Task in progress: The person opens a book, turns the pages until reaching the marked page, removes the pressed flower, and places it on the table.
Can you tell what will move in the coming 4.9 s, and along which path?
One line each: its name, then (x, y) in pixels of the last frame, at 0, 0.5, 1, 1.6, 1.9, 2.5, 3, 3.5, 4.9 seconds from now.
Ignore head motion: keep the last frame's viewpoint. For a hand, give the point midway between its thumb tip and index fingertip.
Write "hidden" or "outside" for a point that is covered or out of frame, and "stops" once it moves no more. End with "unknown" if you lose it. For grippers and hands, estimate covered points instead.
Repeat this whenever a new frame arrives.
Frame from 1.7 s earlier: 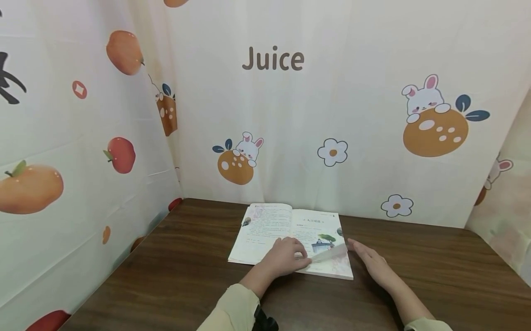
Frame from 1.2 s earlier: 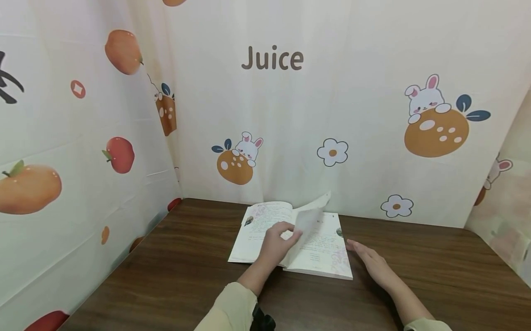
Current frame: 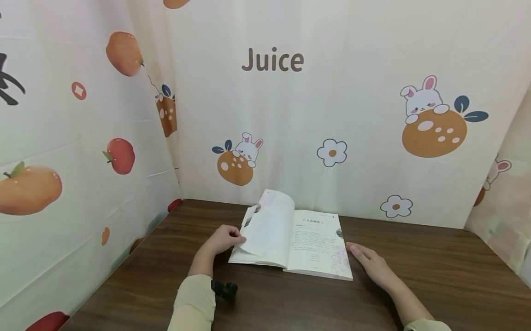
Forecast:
left hand: (241, 243) (237, 255) (276, 238) (295, 250) (305, 260) (309, 263) (311, 252) (274, 217) (241, 254)
right hand: (351, 247) (350, 247) (350, 247) (347, 253) (348, 260) (346, 262) (353, 245) (352, 246) (346, 258)

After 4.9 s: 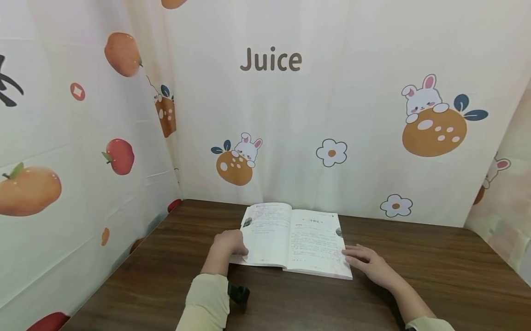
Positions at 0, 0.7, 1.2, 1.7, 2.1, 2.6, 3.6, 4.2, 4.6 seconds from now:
left hand: (241, 254) (291, 248) (293, 248) (311, 261) (314, 263) (317, 260) (294, 217) (248, 224) (238, 244)

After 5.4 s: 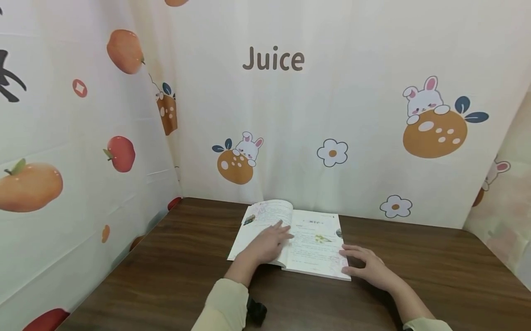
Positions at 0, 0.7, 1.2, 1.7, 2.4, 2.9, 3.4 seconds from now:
small yellow pressed flower: (322, 239) (322, 239) (321, 239) (331, 237) (369, 237) (376, 242) (376, 242)
right hand: (342, 263) (343, 255) (341, 243) (345, 244) (382, 241) (390, 251) (365, 251)

